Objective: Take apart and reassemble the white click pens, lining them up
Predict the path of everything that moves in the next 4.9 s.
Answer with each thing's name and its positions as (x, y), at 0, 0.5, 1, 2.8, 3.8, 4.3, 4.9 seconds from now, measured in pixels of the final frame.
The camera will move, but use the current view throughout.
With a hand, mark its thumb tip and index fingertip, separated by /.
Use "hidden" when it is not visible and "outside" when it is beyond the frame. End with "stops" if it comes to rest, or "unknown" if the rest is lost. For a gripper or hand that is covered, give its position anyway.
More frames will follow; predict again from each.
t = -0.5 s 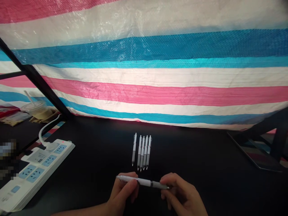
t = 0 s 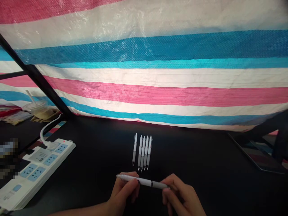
white click pen with grey grip: (143, 182) (143, 184) (143, 184) (132, 163) (132, 162) (132, 161) (131, 151)
left hand: (135, 178)/(136, 196) (134, 180)/(139, 186) (135, 181)/(140, 186) (129, 150)/(129, 138) (130, 149)/(128, 137) (131, 148)/(131, 136) (130, 142)/(131, 135)
right hand: (163, 185)/(161, 192) (163, 183)/(160, 198) (162, 186)/(165, 205) unknown

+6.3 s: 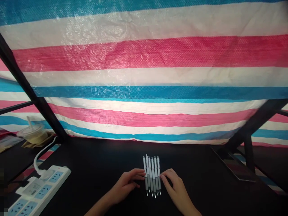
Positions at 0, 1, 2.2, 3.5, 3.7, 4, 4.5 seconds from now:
white click pen with grey grip: (146, 175) (146, 175) (146, 175) (150, 180) (151, 178) (146, 172) (145, 175)
left hand: (136, 188)/(146, 172) (136, 163)/(136, 162) (140, 173)/(144, 171) (144, 173)/(151, 175) (145, 170)/(153, 170) (142, 160)/(141, 152) (144, 163)/(145, 160)
right hand: (162, 174)/(160, 182) (167, 171)/(164, 175) (165, 171)/(164, 174) (150, 183)/(155, 188) (149, 180)/(152, 191) (146, 182)/(148, 196) (145, 182)/(143, 191)

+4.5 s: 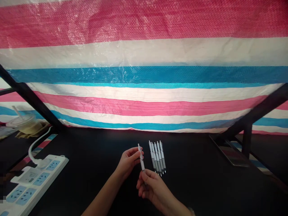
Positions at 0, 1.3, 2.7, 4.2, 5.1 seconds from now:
white click pen with grey grip: (142, 163) (140, 164) (134, 163) (138, 165) (140, 164)
left hand: (141, 152)/(143, 148) (139, 149)/(141, 145) (130, 141)/(130, 139) (137, 151)/(138, 145) (139, 150)/(138, 141)
right hand: (141, 170)/(140, 178) (141, 173)/(137, 174) (136, 183)/(142, 186) (141, 170)/(136, 177) (141, 171)/(136, 180)

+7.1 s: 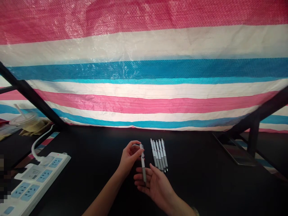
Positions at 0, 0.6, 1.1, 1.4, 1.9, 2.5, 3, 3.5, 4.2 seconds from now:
white click pen with grey grip: (143, 164) (142, 158) (146, 161) (147, 155) stops
white click pen with grey grip: (154, 155) (154, 155) (154, 155) (152, 154) (145, 158) (142, 162) stops
left hand: (143, 149)/(141, 144) (143, 147)/(141, 140) (143, 162)/(151, 163) (144, 157)/(151, 155) (141, 146)/(142, 143) (141, 149)/(143, 148) stops
right hand: (150, 161)/(137, 170) (162, 157)/(159, 157) (157, 165)/(156, 163) (155, 164)/(156, 167) (149, 170)/(152, 178) (141, 172)/(139, 183) (145, 167)/(142, 175) (144, 168)/(141, 175) (140, 173)/(142, 180)

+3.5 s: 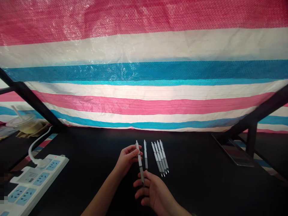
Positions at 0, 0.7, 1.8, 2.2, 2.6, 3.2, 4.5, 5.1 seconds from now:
left hand: (139, 149)/(141, 147) (140, 150)/(141, 148) (131, 142)/(131, 141) (131, 142)/(131, 141) (139, 149)/(139, 149) (139, 150)/(140, 150) (139, 149)/(139, 149) (141, 151)/(141, 142)
right hand: (143, 170)/(140, 177) (139, 175)/(141, 183) (137, 181)/(146, 184) (137, 181)/(146, 184) (140, 177)/(148, 181) (143, 171)/(141, 180) (142, 172)/(139, 182) (143, 172)/(134, 184)

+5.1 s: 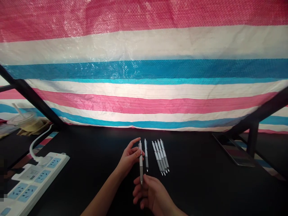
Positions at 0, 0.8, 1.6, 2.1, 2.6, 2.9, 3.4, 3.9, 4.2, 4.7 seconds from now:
white click pen with grey grip: (141, 162) (141, 163) (141, 163) (139, 160) (141, 155) (144, 154) stops
white click pen with grey grip: (158, 158) (158, 158) (158, 158) (158, 158) (158, 158) (158, 158) (157, 157) (152, 155) (141, 164) (134, 165)
left hand: (142, 150)/(141, 141) (141, 149)/(139, 142) (140, 148)/(137, 142) (138, 145)/(135, 140) (144, 144)/(142, 137) (144, 145)/(144, 142) (141, 152)/(142, 159) (136, 147)/(137, 147) (140, 149)/(141, 150) (138, 148)/(139, 148)
right hand: (144, 171)/(135, 182) (146, 193)/(133, 182) (149, 196)/(135, 181) (148, 197)/(134, 182) (145, 212)/(133, 210) (146, 211)/(136, 208) (158, 168)/(160, 167) (152, 169)/(156, 178) (142, 181)/(147, 188) (137, 185)/(132, 184)

